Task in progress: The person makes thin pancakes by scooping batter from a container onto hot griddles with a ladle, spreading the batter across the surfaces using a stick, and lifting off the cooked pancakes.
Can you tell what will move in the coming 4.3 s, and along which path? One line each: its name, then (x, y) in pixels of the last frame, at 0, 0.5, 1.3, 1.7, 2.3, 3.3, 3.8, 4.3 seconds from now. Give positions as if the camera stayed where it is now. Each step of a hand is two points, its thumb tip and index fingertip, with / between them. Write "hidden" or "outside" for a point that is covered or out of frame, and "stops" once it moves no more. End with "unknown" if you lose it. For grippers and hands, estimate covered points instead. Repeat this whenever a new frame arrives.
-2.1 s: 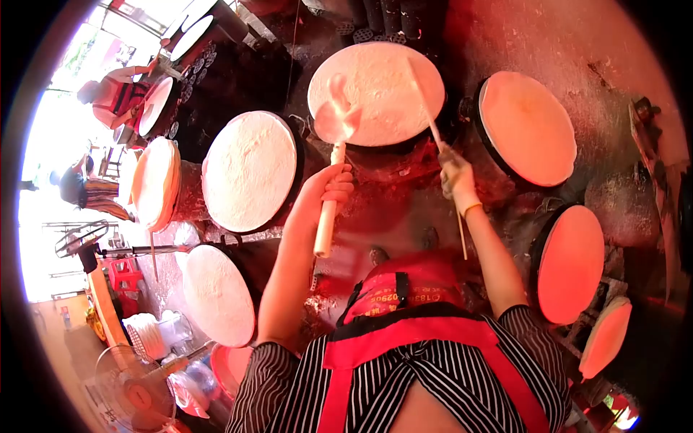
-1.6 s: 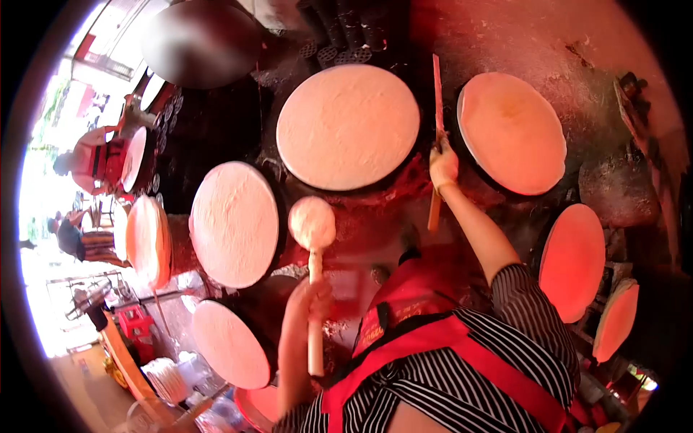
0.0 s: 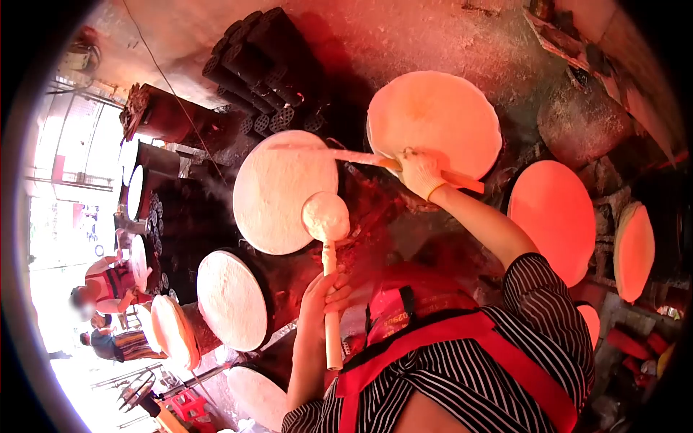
ladle with wooden handle: (329, 258) (373, 154) (461, 164) (507, 140) (457, 93) (320, 194) (336, 214) (358, 230)
long flat wooden spreading stick: (377, 160) (671, 130) (635, 308) (633, 257) (492, 169) (425, 145) (449, 152) (457, 151)
thin round pancake: (434, 127) (591, 84) (636, 254) stops
left hand: (333, 272)/(341, 267) (371, 163)/(379, 162) (448, 173)/(458, 169) (507, 162)/(505, 158) (443, 102)/(446, 100) (334, 195)/(332, 208) (346, 212)/(347, 223) (355, 228)/(373, 227)
right hand: (398, 169)/(403, 159) (665, 117)/(662, 115) (630, 300)/(628, 299) (627, 266)/(620, 260) (473, 217)/(489, 203) (426, 151)/(425, 147) (464, 174)/(459, 159) (477, 170)/(469, 158)

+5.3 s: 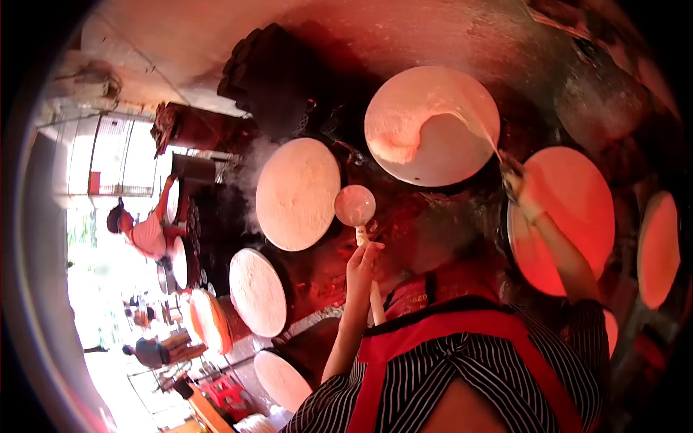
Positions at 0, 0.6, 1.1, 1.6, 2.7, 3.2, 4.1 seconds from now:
ladle with wooden handle: (363, 240) (300, 279) (292, 294) (324, 287) (362, 264) (366, 260) (353, 208)
long flat wooden spreading stick: (495, 149) (387, 185) (417, 211) (453, 204) (439, 179) (477, 184) (459, 212)
left hand: (371, 245)/(381, 248) (304, 287)/(315, 288) (299, 300)/(307, 302) (329, 293)/(340, 296) (364, 270)/(373, 272) (371, 273)/(376, 271) (357, 209)/(355, 215)
right hand: (504, 173)/(498, 158) (384, 204)/(388, 194) (414, 217)/(422, 204) (455, 217)/(457, 203) (445, 192)/(448, 179) (470, 188)/(479, 174) (456, 231)/(460, 217)

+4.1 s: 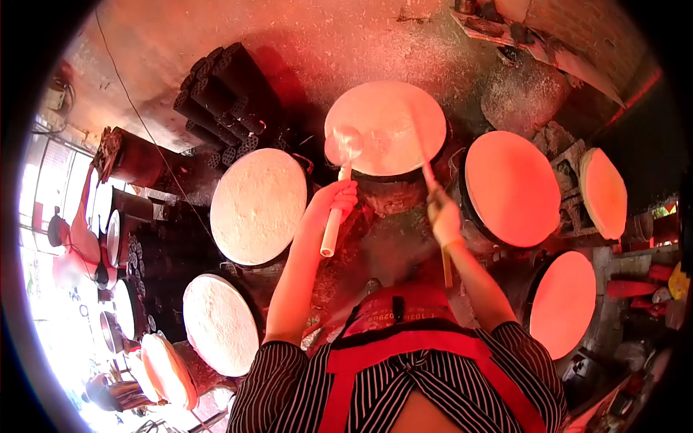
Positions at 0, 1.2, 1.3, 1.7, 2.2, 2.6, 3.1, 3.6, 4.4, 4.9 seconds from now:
ladle with wooden handle: (343, 179) (426, 232) (431, 216) (465, 172) (510, 260) (461, 364) outside outside hidden outside
long flat wooden spreading stick: (431, 182) (481, 196) (501, 173) (668, 196) (619, 239) (586, 219) outside outside outside outside
thin round pancake: (512, 188) (523, 185) (525, 184) (623, 160) (609, 195) stops
left hand: (347, 179)/(346, 185) (424, 237)/(429, 236) (429, 219)/(434, 219) (463, 176)/(463, 178) (505, 265)/(513, 260) (454, 375)/(462, 369) outside outside unknown
right hand: (432, 199)/(433, 187) (502, 219)/(505, 213) (519, 200)/(520, 201) (665, 181)/(663, 186) (614, 230)/(610, 230) (576, 229)/(574, 229) (371, 427)/(365, 426) outside outside outside

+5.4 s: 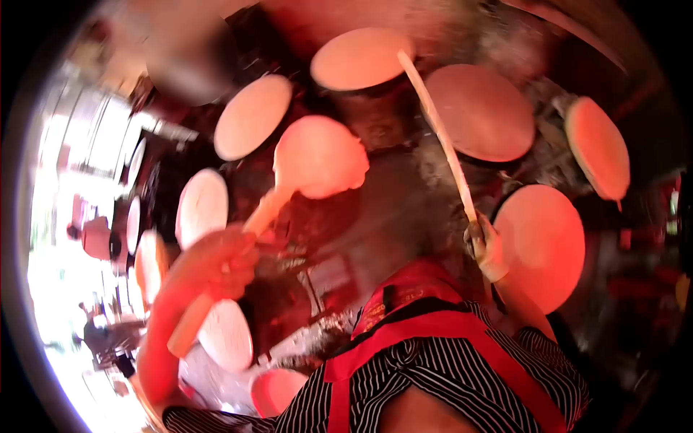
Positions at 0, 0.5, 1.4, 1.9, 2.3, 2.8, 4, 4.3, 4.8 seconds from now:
ladle with wooden handle: (267, 211) (512, 34) (509, 65) (412, 57) (379, 86) (376, 104) (372, 146) (366, 129) (294, 128)
long flat wooden spreading stick: (461, 186) (554, 68) (507, 153) (481, 105) (482, 122) (506, 143) (505, 131) (489, 148) (419, 83)
left hand: (246, 237)/(266, 241) (515, 44)/(512, 35) (492, 66)/(494, 65) (419, 73)/(411, 77) (385, 101)/(383, 105) (387, 117)/(384, 122) (389, 164)/(388, 158) (378, 147)/(380, 141) (299, 145)/(305, 145)
right hand: (474, 228)/(470, 220) (565, 104)/(563, 80) (487, 166)/(496, 165) (484, 107)/(491, 106) (478, 122)/(483, 121) (500, 146)/(506, 144) (524, 157)/(515, 152) (502, 176)/(497, 169) (412, 86)/(419, 85)

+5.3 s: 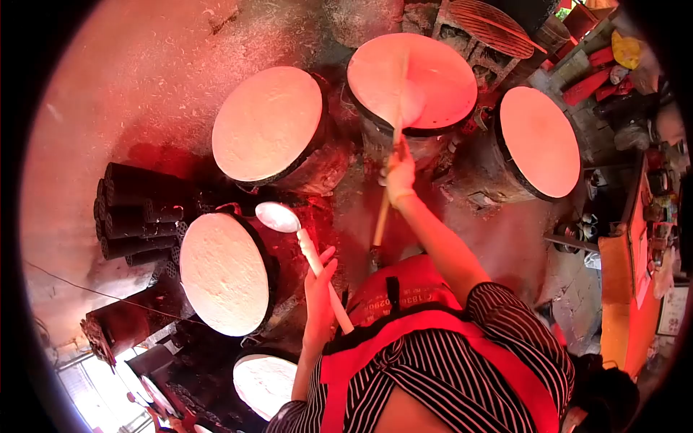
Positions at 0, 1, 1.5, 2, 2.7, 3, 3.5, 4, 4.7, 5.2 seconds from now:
ladle with wooden handle: (309, 251) (408, 200) (423, 186) (426, 174) (437, 109) (439, 115) (425, 174) (409, 171) (354, 153) (446, 150)
long flat wooden spreading stick: (396, 141) (471, 117) (482, 121) (481, 111) (456, 131) (476, 130) (467, 158) (498, 148) (479, 151) (580, 163)
left hand: (334, 262)/(331, 249) (431, 213)/(431, 215) (436, 195)/(435, 196) (435, 183)/(436, 185) (447, 110)/(447, 117) (443, 117)/(440, 120) (424, 176)/(432, 177) (408, 174)/(418, 171) (360, 159)/(358, 163) (441, 158)/(449, 157)
right hand: (392, 152)/(396, 141) (490, 138)/(483, 132) (485, 129)/(478, 121) (480, 112)/(475, 107) (470, 159)/(463, 150) (482, 138)/(475, 132) (490, 185)/(486, 169) (502, 167)/(504, 151) (485, 184)/(488, 157) (574, 172)/(574, 172)

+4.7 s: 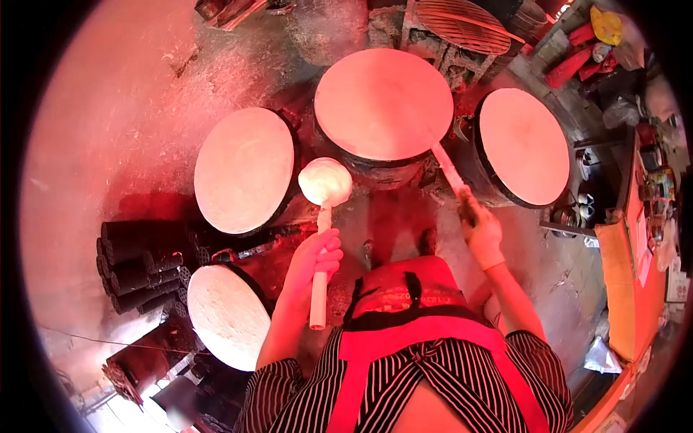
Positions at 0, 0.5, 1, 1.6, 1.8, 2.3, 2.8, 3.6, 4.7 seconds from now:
ladle with wooden handle: (324, 225) (416, 207) (528, 196) (530, 189) (532, 186) (480, 120) (411, 58) (591, 145) (534, 232)
long flat wooden spreading stick: (457, 184) (568, 169) (569, 131) (582, 127) (576, 121) (572, 2) (445, 31) (607, 158) (555, 161)
thin round pancake: (524, 146) (524, 146) (510, 150) (519, 148) (519, 148) (553, 56) (471, 20) (491, 30) (491, 30)
left hand: (330, 231)/(329, 234) (411, 217)/(420, 215) (522, 208)/(536, 199) (526, 200)/(538, 192) (529, 197)/(537, 188) (484, 125)/(488, 127) (419, 66)/(421, 69) (591, 150)/(590, 140) (542, 235)/(540, 244)
right hand: (465, 217)/(466, 190) (562, 181)/(562, 180) (569, 134)/(566, 131) (574, 137)/(572, 140) (572, 132)/(570, 133) (567, 1)/(561, 0) (460, 30)/(463, 31) (617, 185)/(615, 167) (557, 164)/(552, 155)

